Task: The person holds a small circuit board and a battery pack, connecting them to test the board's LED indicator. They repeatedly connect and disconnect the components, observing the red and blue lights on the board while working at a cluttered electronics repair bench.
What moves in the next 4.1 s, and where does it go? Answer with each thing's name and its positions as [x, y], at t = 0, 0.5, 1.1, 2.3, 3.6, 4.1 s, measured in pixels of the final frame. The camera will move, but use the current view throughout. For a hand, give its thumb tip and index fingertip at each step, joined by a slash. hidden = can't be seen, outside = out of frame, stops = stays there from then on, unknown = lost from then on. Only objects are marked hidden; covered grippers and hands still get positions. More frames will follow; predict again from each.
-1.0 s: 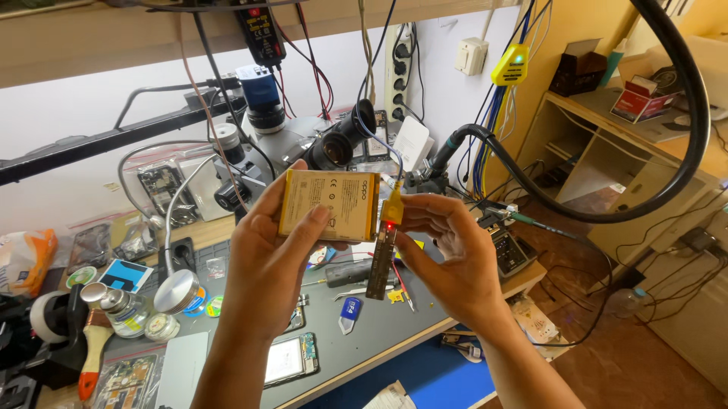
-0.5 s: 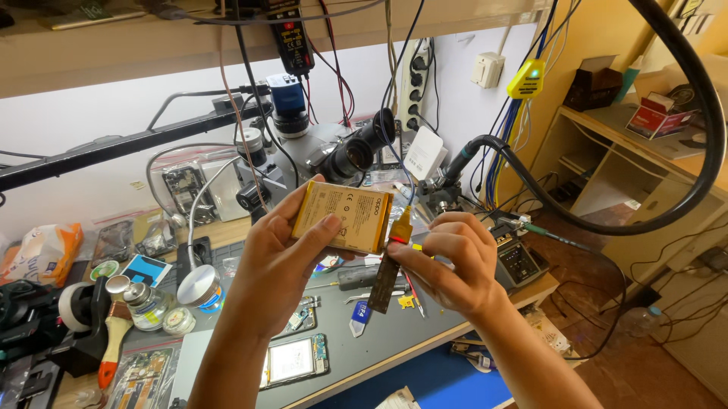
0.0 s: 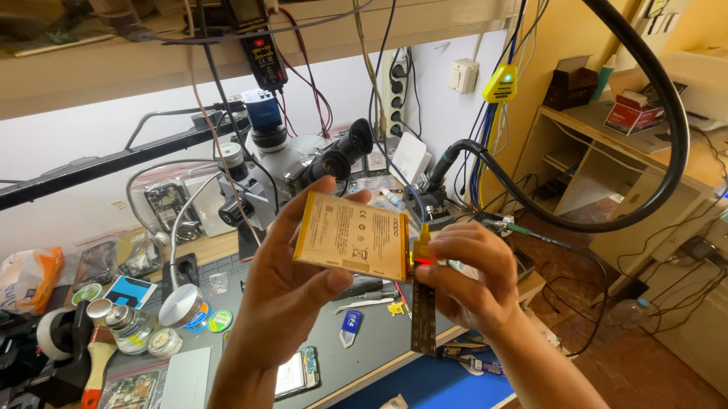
yellow-edged phone battery: [353, 235] [430, 219] [417, 207] hidden hidden hidden
narrow black circuit board with LED: [423, 309] [473, 261] [447, 239] [325, 10] hidden hidden
blue cable with yellow plug: [399, 176] [429, 153] [441, 166] [423, 34] [392, 104] [411, 58]
bunch of beige charging cables: [369, 62] [369, 62] [421, 71] [266, 69] [282, 45] [282, 45]
left hand: [348, 274]/[333, 183] [401, 233]/[407, 201] [403, 40]/[411, 23] [258, 62]/[268, 45] [266, 163]/[258, 126] [282, 174]/[278, 143]
right hand: [429, 284]/[426, 269] [479, 251]/[497, 242] [447, 227]/[465, 216] [347, 8]/[345, 2] outside [342, 7]/outside

